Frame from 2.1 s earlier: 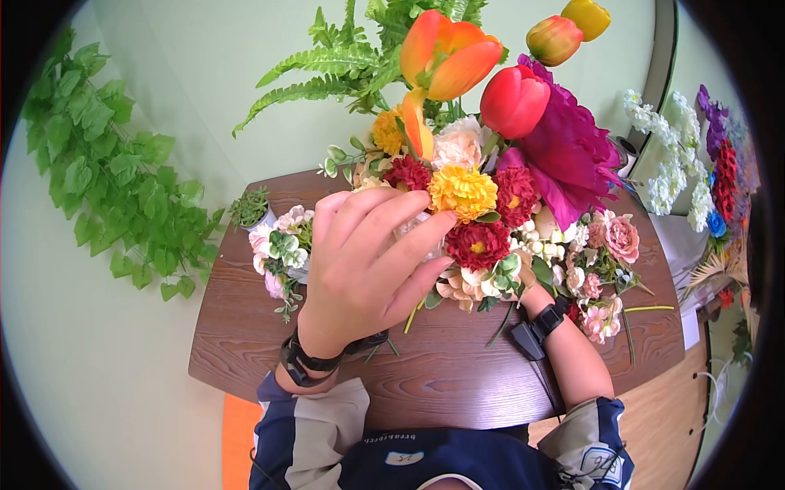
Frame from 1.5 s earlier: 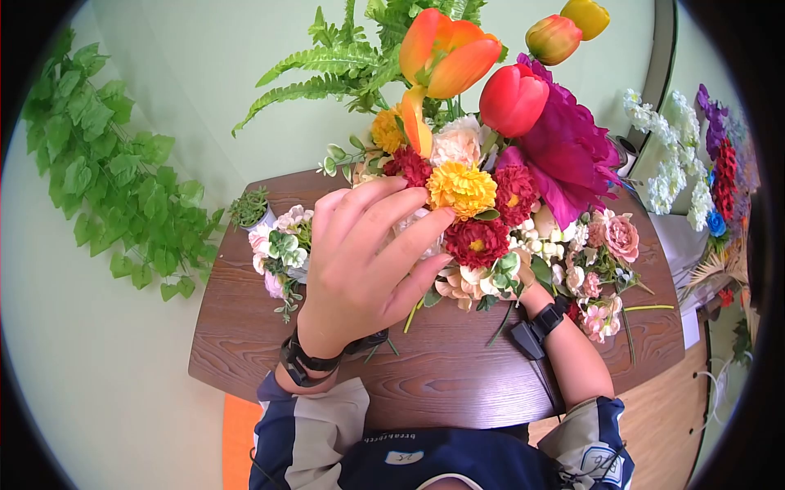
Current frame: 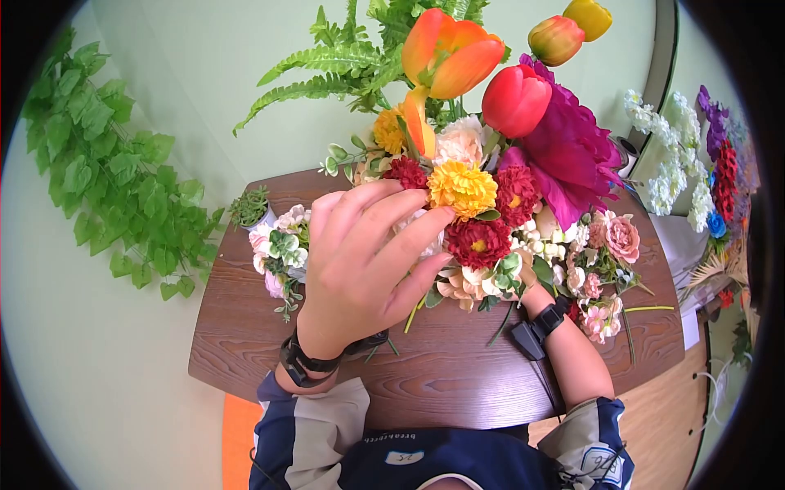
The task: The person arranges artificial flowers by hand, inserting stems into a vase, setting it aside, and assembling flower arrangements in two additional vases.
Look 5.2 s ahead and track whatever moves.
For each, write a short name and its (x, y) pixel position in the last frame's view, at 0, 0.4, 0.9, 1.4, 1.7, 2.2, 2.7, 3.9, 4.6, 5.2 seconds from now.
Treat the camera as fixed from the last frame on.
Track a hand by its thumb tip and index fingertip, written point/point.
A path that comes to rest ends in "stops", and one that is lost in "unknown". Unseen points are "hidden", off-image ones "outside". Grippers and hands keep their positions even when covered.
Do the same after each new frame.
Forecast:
glass vase with mixed bouquet: (472, 206) (472, 205) (473, 205) (478, 209) (475, 212) (481, 213) (485, 220) (465, 209) (489, 174) (493, 177)
left hand: (434, 254)/(445, 211) (432, 251)/(432, 204) (450, 254)/(426, 170) (433, 253)/(404, 172) (384, 209)/(341, 150) (406, 223)/(373, 166) (396, 230)/(385, 197) (393, 205)/(351, 129) (363, 217)/(355, 201) (419, 249)/(407, 250)
right hand: (468, 287)/(455, 257) (474, 277)/(456, 255) (465, 291)/(451, 258) (473, 286)/(460, 256) (489, 263)/(474, 234) (484, 206)/(465, 184) (485, 142)/(465, 126) (459, 300)/(450, 259) (471, 265)/(489, 222) (476, 266)/(491, 221)

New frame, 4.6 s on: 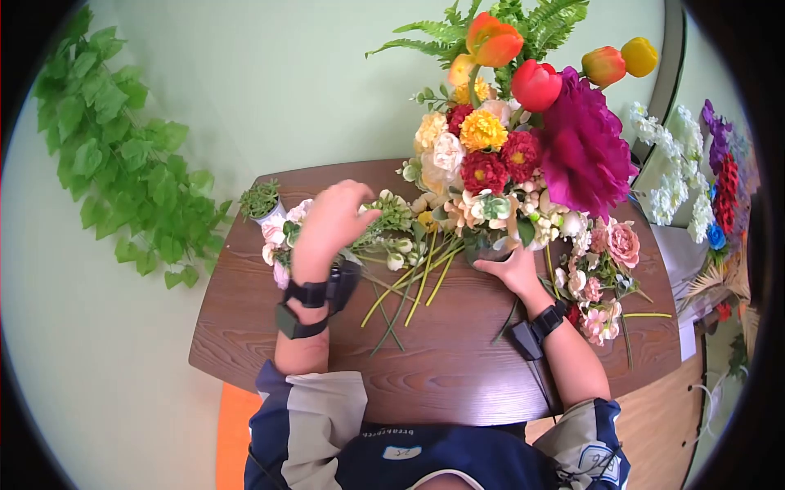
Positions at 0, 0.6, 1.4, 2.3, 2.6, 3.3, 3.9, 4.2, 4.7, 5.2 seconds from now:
glass vase with mixed bouquet: (497, 178) (501, 180) (496, 179) (475, 188) (463, 192) stops
yellow marigold stem with leaf: (427, 222) (424, 218) hidden (158, 287) (159, 330) (212, 327) (334, 288) (372, 287) (383, 269) (412, 261)
left hand: (375, 212)/(368, 197) (426, 247)/(414, 248) (402, 187)/(403, 189) (135, 288)/(122, 285) (125, 344)/(128, 348) (271, 302)/(249, 294) (395, 270)/(423, 242) (418, 255)/(442, 216) (367, 282)/(343, 263) (417, 265)/(396, 231)
right hand: (477, 265)/(495, 224) (481, 266)/(497, 223) (481, 264)/(497, 220) (464, 274)/(479, 228) (448, 277)/(463, 246) (444, 284)/(457, 249) (445, 286)/(460, 249) (445, 285)/(455, 250) (445, 285)/(458, 247) (445, 286)/(461, 244)

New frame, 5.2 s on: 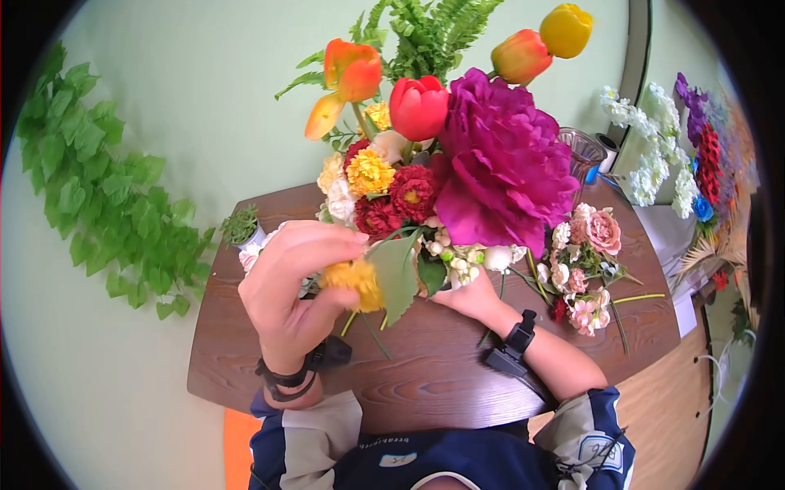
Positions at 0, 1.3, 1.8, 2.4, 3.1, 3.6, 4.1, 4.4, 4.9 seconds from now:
glass vase with mixed bouquet: (434, 202) (416, 212) (415, 206) (412, 209) (416, 208) (417, 209) (421, 207) (424, 204) (418, 201)
yellow marigold stem with leaf: (364, 282) (277, 281) (294, 364) (331, 454) (395, 317) (353, 256) (425, 276) (443, 250) (428, 277)
left hand: (376, 283)/(350, 253) (268, 262)/(303, 200) (321, 313)/(348, 224) (363, 352)/(319, 241) (454, 249)/(433, 228) (400, 250)/(395, 221) (419, 264)/(419, 245) (426, 248)/(425, 242) (428, 298)/(430, 252)

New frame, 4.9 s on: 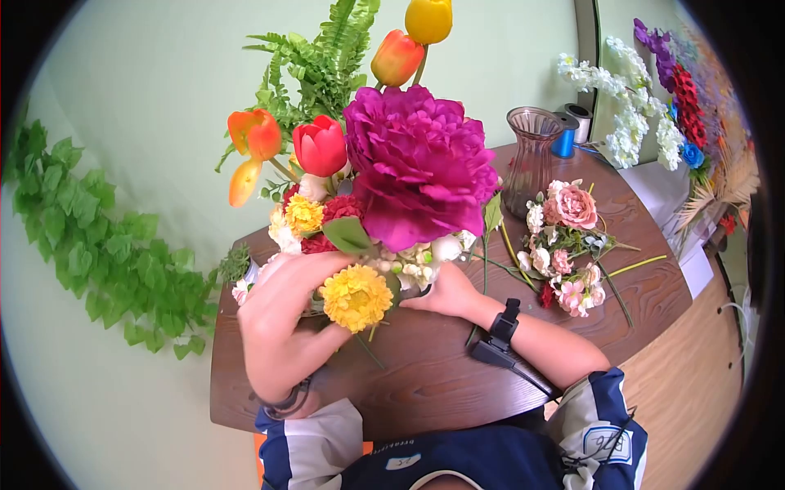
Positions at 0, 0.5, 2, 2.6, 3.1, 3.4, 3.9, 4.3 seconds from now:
yellow marigold stem with leaf: (357, 292) (364, 266) (389, 302) (387, 287) (397, 281) (391, 274) (386, 279) (384, 289)
left hand: (365, 310)/(350, 269) (357, 282)/(353, 272) (381, 278)/(370, 268) (379, 298)/(362, 275) (394, 283)/(375, 270) (378, 266)/(361, 265) (394, 289)/(369, 266) (384, 300)/(371, 279)

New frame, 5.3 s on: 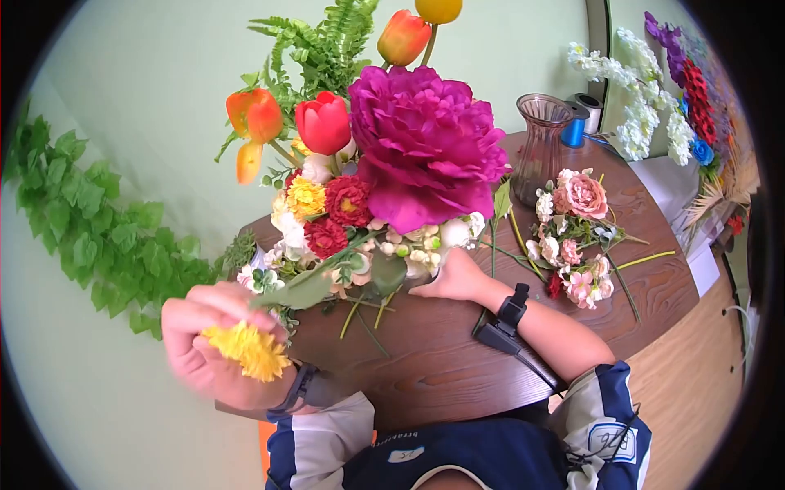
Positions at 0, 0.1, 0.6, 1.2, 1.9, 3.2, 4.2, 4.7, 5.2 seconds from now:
glass vase with mixed bouquet: (385, 208) (385, 210) (382, 207) (471, 168) (394, 206) (395, 191) (395, 200) (382, 206) (348, 208)
yellow marigold stem with leaf: (260, 331) (274, 327) (318, 348) (355, 204) (518, 115) (287, 363) (318, 330) (349, 308) (313, 290)
left hand: (190, 356)/(224, 314) (191, 381)/(241, 293) (363, 256)/(357, 241) (308, 223)/(304, 215) (342, 185)/(328, 166) (368, 253)/(383, 227) (374, 258)/(361, 238) (376, 241)/(374, 223) (352, 292)/(329, 263)
right hand: (416, 289)/(414, 245) (417, 287)/(413, 244) (416, 292)/(420, 240) (416, 292)/(421, 247) (415, 291)/(420, 245) (415, 292)/(412, 246) (414, 293)/(413, 250) (415, 294)/(418, 246) (417, 290)/(424, 231)

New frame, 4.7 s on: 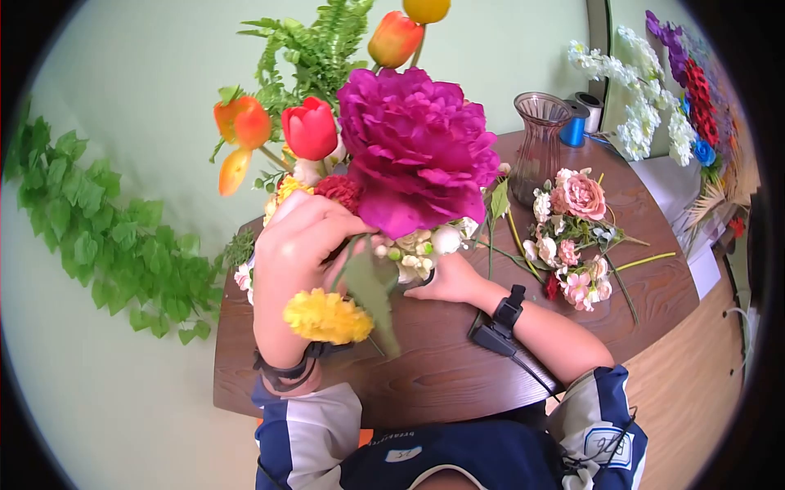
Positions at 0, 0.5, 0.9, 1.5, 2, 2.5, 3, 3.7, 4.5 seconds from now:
glass vase with mixed bouquet: (378, 206) (343, 208) (341, 199) (344, 212) (350, 206) (364, 210) (401, 202) (401, 190) (291, 136)
yellow marigold stem with leaf: (337, 309) (298, 291) (343, 259) (340, 254) (388, 238) (368, 247) (440, 228) (469, 211) (318, 108)
left hand: (365, 242)/(362, 224) (338, 293)/(315, 264) (358, 247)/(364, 233) (321, 254)/(310, 231) (375, 240)/(368, 231) (262, 272)/(262, 286) (355, 281)/(356, 288) (357, 269)/(331, 246) (376, 293)/(347, 265)
right hand: (411, 294)/(414, 246) (412, 290)/(420, 231) (414, 290)/(423, 236) (413, 291)/(421, 231) (414, 294)/(421, 239) (410, 299)/(412, 241) (411, 294)/(407, 248) (395, 294)/(391, 252) (302, 205)/(311, 162)

